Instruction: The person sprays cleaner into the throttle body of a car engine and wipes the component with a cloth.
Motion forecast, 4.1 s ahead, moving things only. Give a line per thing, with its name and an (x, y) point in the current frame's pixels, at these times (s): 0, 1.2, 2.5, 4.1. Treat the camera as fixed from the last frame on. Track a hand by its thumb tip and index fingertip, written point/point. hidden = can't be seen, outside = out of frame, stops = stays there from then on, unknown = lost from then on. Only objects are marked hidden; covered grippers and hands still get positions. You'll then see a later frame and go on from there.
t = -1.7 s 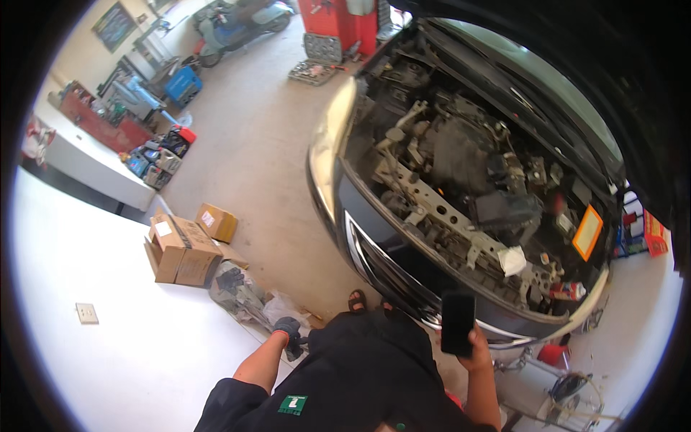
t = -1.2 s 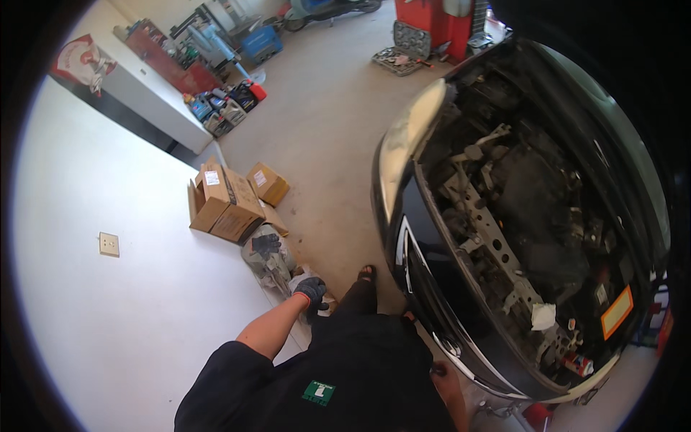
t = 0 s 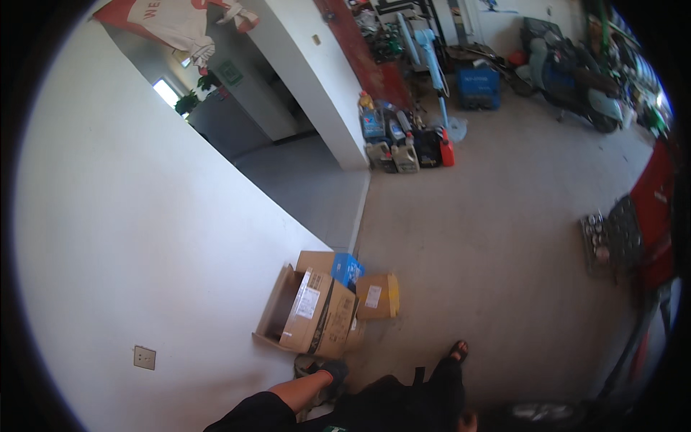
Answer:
left hand: (346, 383)/(341, 374) (388, 157)/(393, 157) (362, 286)/(355, 283) outside
right hand: (458, 417)/(462, 413) (426, 170)/(423, 177) (313, 22)/(301, 10) outside

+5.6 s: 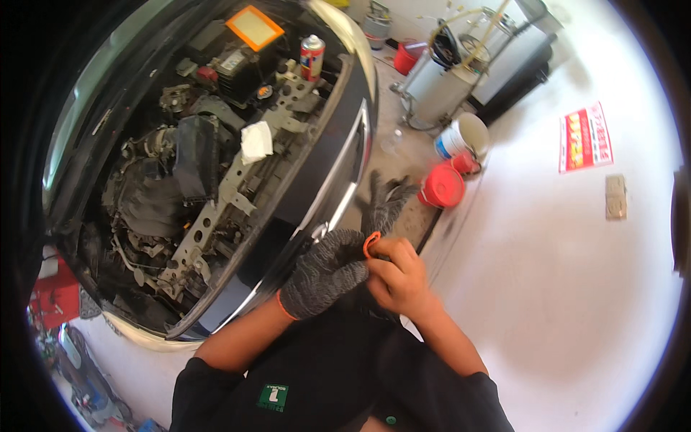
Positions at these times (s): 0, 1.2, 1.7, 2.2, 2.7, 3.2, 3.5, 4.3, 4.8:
red spray can of cleaner: (312, 58) (312, 58) (312, 58) (312, 58) (312, 58) (312, 58) (312, 58) (272, 57) (229, 85)
left hand: (359, 258)/(363, 244) (399, 169)/(403, 146) (390, 163)/(381, 155) (339, 147)/(340, 131) (334, 124)/(333, 112) (239, 115)/(239, 114) (180, 114)/(176, 104) (164, 109)/(162, 110) (166, 111)/(162, 108)
right hand: (375, 264)/(372, 257) (374, 115)/(363, 108) (336, 110)/(317, 119) (281, 120)/(257, 111) (262, 95)/(244, 103) (271, 84)/(258, 94) (331, 67)/(338, 49) (262, 69)/(260, 47) (225, 62)/(211, 77)

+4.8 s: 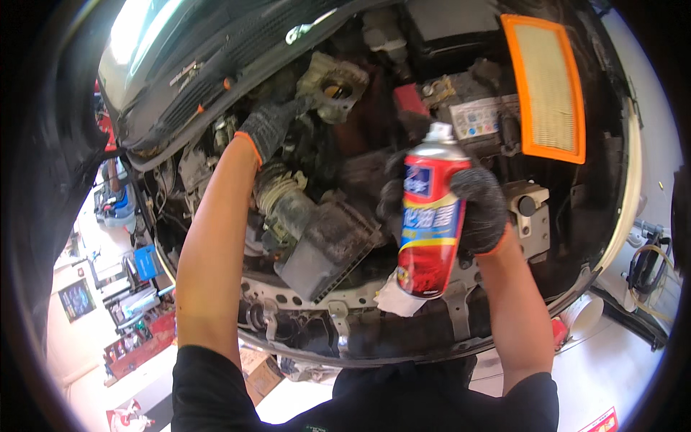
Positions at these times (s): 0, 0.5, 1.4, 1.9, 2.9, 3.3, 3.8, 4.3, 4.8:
red spray can of cleaner: (431, 216) (406, 184) (366, 140) (489, 157) (491, 75) stops
white wiping cloth: (397, 299) (397, 299) (397, 299) (397, 299) (397, 299) (399, 286) (344, 94) (328, 86) (331, 92)
left hand: (308, 104)/(306, 83) (314, 104)/(306, 89) (319, 105)/(304, 75) (322, 104)/(309, 85) (276, 152)/(271, 131) (286, 179)/(279, 147) (301, 96)/(292, 82) (310, 96)/(305, 72) (309, 98)/(306, 75)
right hand: (454, 183)/(411, 146) (400, 165)/(407, 111) (340, 122)/(351, 84) (472, 147)/(516, 75) (523, 180)/(558, 149) (420, 285)/(427, 271) (360, 115)/(376, 100) (335, 88)/(345, 81) (334, 90)/(342, 91)

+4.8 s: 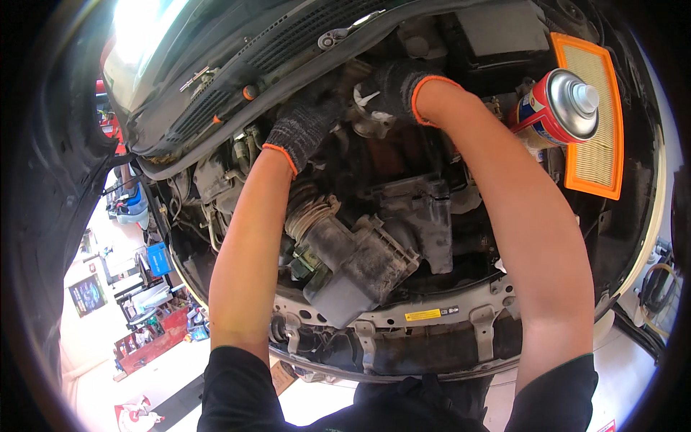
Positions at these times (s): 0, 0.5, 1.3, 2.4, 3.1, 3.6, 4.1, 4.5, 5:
red spray can of cleaner: (555, 109) (555, 109) (555, 109) (555, 109) (555, 109) (555, 109) (555, 109) (564, 117) (459, 206)
white wiping cloth: (367, 100) (375, 99) (379, 99) (359, 93) (362, 94) (463, 188) (384, 237) (378, 241) (374, 236)
metal throttle body: (365, 106) (369, 104) (372, 100) (359, 86) (358, 91) (372, 98) stops
left hand: (341, 105)/(336, 78) (345, 102)/(337, 82) (344, 104)/(336, 80) (344, 106)/(341, 81) (340, 113)/(340, 92) (368, 142)/(354, 108) (366, 234)/(366, 211) (354, 242)/(349, 224) (346, 240)/(344, 222)
right hand: (370, 98)/(377, 98) (377, 83)/(385, 82) (371, 81)/(380, 77) (358, 99)/(364, 100) (371, 99)/(381, 103) (484, 189)/(474, 213) (523, 210)/(549, 180) (517, 128)/(556, 67) (441, 186)/(434, 103)

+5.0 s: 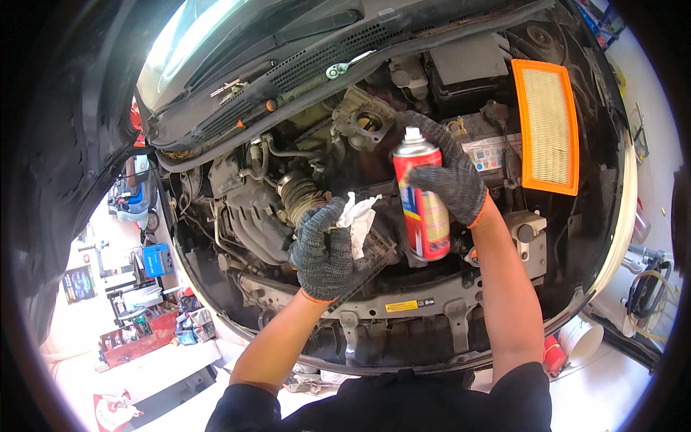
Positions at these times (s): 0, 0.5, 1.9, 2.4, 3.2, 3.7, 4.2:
red spray can of cleaner: (422, 197) (398, 177) (488, 123) (496, 135) (501, 138) stops
white wiping cloth: (357, 220) (343, 213) (349, 215) (352, 216) (375, 113) (367, 110) (364, 109)
left hand: (335, 223)/(335, 208) (326, 217)/(321, 203) (329, 218)/(328, 205) (332, 220)/(329, 207) (368, 123)/(364, 116) (357, 100)/(358, 79) (363, 109)/(356, 72)
right hand: (407, 179)/(406, 121) (375, 158)/(392, 117) (469, 126)/(502, 87) (476, 147)/(517, 104) (497, 258)/(513, 234) (494, 251)/(503, 233) (490, 249)/(496, 235)

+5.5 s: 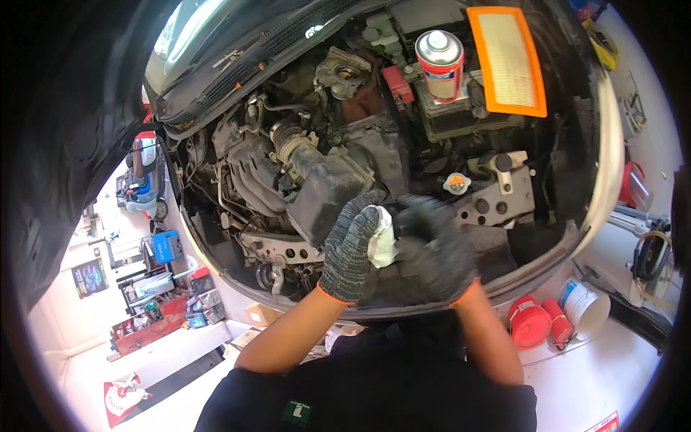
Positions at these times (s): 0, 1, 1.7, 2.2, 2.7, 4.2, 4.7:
white wiping cloth: (381, 238) (475, 214) (519, 226) (516, 239) (518, 238) (519, 237) (513, 235)
red and black work light: hidden hidden (456, 152) (449, 159) (468, 144) (236, 68) (232, 19)
left hand: (371, 216)/(380, 203) (347, 71)/(355, 67) (441, 158)/(436, 153) (454, 177)/(445, 172) (458, 159)/(447, 153) (213, 64)/(230, 51) (215, 35)/(225, 28)
right hand: (416, 228)/(417, 204) (490, 215)/(488, 197) (534, 229)/(537, 221) (529, 243)/(533, 233) (528, 237)/(532, 230) (526, 239)/(532, 232) (520, 236)/(525, 230)

